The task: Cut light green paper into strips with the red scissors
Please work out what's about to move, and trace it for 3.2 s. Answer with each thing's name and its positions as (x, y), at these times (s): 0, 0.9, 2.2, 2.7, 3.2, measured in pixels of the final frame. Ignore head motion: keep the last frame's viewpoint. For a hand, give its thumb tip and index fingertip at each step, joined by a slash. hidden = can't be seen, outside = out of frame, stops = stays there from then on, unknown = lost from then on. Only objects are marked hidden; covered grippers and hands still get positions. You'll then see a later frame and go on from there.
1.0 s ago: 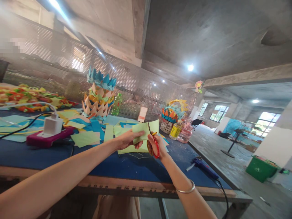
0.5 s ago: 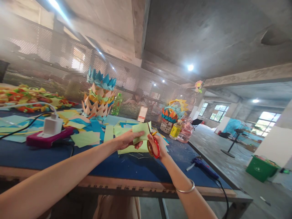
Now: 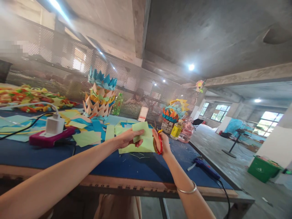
red scissors: (158, 137) (171, 149) stops
small light green paper piece: hidden hidden (124, 122) (124, 132) hidden
left hand: (146, 131)/(143, 137) (145, 131)/(143, 136) (126, 126)/(122, 127) (122, 132)/(115, 133) (136, 132)/(132, 132)
right hand: (154, 130)/(155, 140) (143, 134)/(147, 140) (149, 131)/(150, 134) (148, 133)/(149, 135) (142, 133)/(143, 139)

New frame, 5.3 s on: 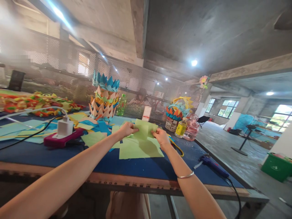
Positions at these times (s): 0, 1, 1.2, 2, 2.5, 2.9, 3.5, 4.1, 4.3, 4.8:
left hand: (140, 131)/(140, 131) (139, 133)/(137, 126) (140, 135)/(139, 128) (139, 134)/(137, 128) (141, 134)/(139, 131) (141, 134)/(140, 132) unknown
right hand: (151, 131)/(151, 133) (148, 138)/(150, 138) (147, 138)/(150, 138) (145, 139)/(147, 138) (144, 138)/(146, 137) (144, 138)/(145, 136) (144, 137)/(146, 135) (146, 134)/(147, 133) stops

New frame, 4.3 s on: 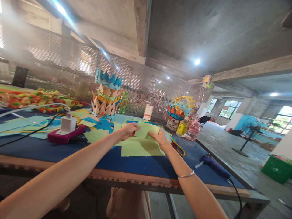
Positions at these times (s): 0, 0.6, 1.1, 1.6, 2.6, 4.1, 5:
red scissors: (177, 146) (177, 146) (177, 146) (177, 146) (172, 131) (153, 135) (153, 135)
small light green paper piece: (146, 131) (147, 131) (146, 130) (143, 125) (140, 118) (142, 119) (142, 119)
left hand: (145, 129)/(140, 129) (145, 129)/(139, 129) (145, 135)/(143, 132) (142, 127)/(140, 126) (139, 121)/(137, 119) (143, 121)/(141, 120) (143, 121)/(141, 120)
right hand: (148, 133)/(149, 132) (149, 132)/(149, 131) (148, 133)/(148, 131) (166, 133)/(165, 133) (170, 133)/(173, 128) (150, 131)/(151, 135) (150, 131)/(150, 135)

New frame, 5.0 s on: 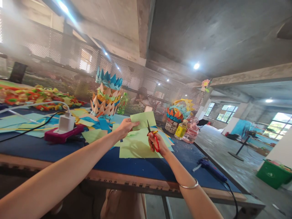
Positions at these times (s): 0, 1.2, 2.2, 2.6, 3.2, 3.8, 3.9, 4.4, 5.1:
left hand: (142, 123)/(141, 122) (142, 123)/(140, 122) (145, 126)/(143, 125) stops

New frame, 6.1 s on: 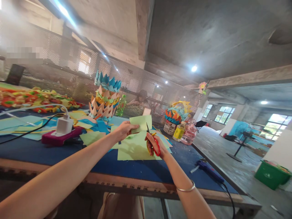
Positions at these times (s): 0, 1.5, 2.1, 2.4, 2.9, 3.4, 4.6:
small light green paper piece: (140, 123) (143, 131) (143, 131) (143, 132) (140, 126) (138, 122) (138, 122)
large light green paper sheet: (138, 150) (138, 150) (138, 150) (138, 150) (138, 150) (138, 149) (138, 158)
left hand: (141, 126)/(140, 125) (146, 134)/(139, 130) (145, 134)/(138, 130) (145, 134)/(138, 131) (141, 128)/(140, 127) (140, 125)/(139, 122) (140, 125)/(139, 123)
right hand: (148, 134)/(146, 141) (152, 132)/(152, 148) (151, 132)/(152, 147) (151, 133)/(152, 147) (151, 139)/(156, 136) (149, 150)/(151, 142) (152, 152)/(152, 147)

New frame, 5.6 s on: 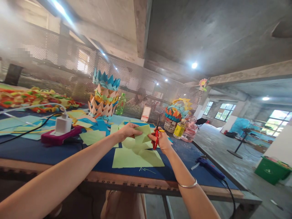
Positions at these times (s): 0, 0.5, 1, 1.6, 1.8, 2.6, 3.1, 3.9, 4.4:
red scissors: (156, 133) (156, 134) (154, 134) (151, 137) stops
small light green paper piece: (143, 134) (142, 132) (138, 127) (135, 122) stops
left hand: (144, 133)/(144, 132) (147, 134)/(143, 133) (143, 127)/(141, 126) (140, 123)/(139, 122) stops
right hand: (148, 136)/(155, 131) (148, 134)/(155, 131) (149, 132)/(151, 132) (146, 133)/(151, 146) (146, 134)/(149, 144) stops

